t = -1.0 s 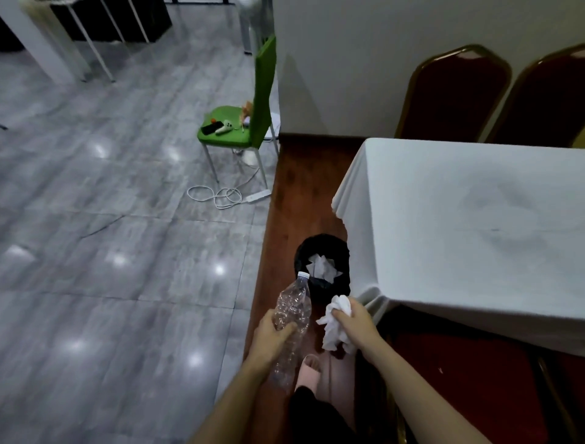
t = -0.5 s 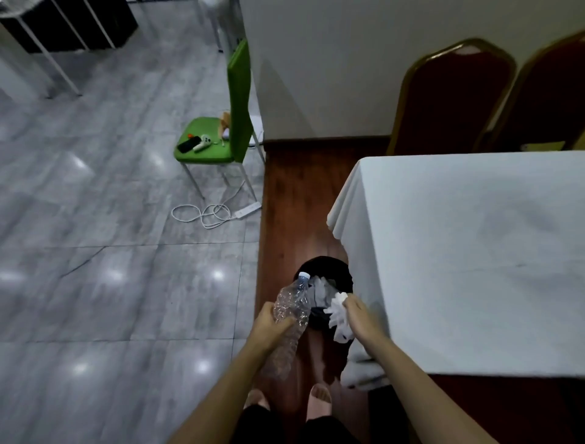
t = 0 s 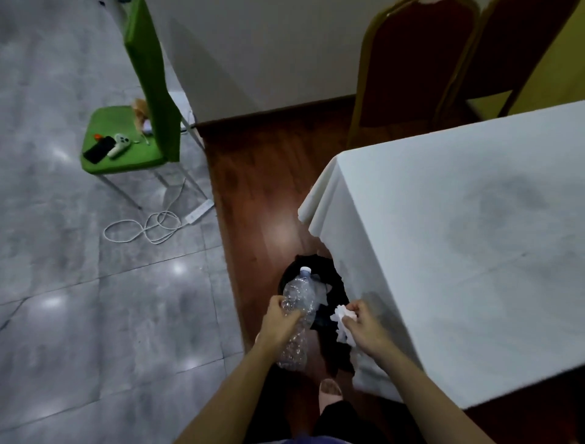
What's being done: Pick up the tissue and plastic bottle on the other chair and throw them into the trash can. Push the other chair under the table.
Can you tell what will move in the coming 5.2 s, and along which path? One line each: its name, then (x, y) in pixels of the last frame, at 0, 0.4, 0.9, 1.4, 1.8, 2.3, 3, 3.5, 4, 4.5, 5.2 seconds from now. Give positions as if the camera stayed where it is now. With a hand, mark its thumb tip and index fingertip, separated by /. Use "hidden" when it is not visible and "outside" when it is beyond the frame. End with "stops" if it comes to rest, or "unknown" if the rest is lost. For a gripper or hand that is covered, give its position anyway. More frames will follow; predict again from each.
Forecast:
clear plastic bottle: (297, 317) (291, 298) (305, 285) (307, 277) hidden hidden hidden hidden hidden hidden hidden
crumpled white tissue: (345, 325) (333, 310) (317, 303) (317, 286) (317, 286) (317, 286) hidden hidden hidden hidden hidden
red chair with gold frame: (535, 417) (535, 417) (535, 417) (535, 417) (535, 417) (535, 417) (535, 417) outside outside outside (543, 400)
left hand: (305, 311)/(292, 302) (297, 299)/(292, 282) (300, 282)/(297, 275) (294, 279)/(292, 277) (329, 304)/(333, 293) outside outside outside outside outside outside
right hand: (345, 318)/(347, 312) (326, 287)/(327, 284) (312, 280)/(315, 280) (313, 282)/(317, 278) (364, 334)/(374, 321) outside outside outside outside outside outside

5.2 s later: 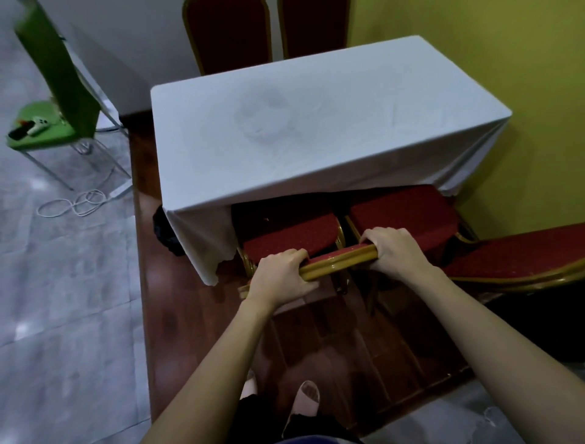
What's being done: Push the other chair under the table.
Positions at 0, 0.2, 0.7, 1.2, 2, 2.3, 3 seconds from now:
red chair with gold frame: (439, 231) (439, 231) (439, 231) (439, 231) (432, 238) (418, 221) (404, 215)
left hand: (321, 281)/(306, 266) (318, 265)/(302, 254) (340, 232)/(332, 231) (514, 221)/(505, 222) (583, 261)/(580, 223) (542, 222)/(543, 196) (462, 200)/(460, 201)
right hand: (355, 260)/(364, 250) (345, 253)/(357, 237) (372, 242)/(367, 224) outside outside (575, 214)/(581, 196) (519, 172)/(508, 181)

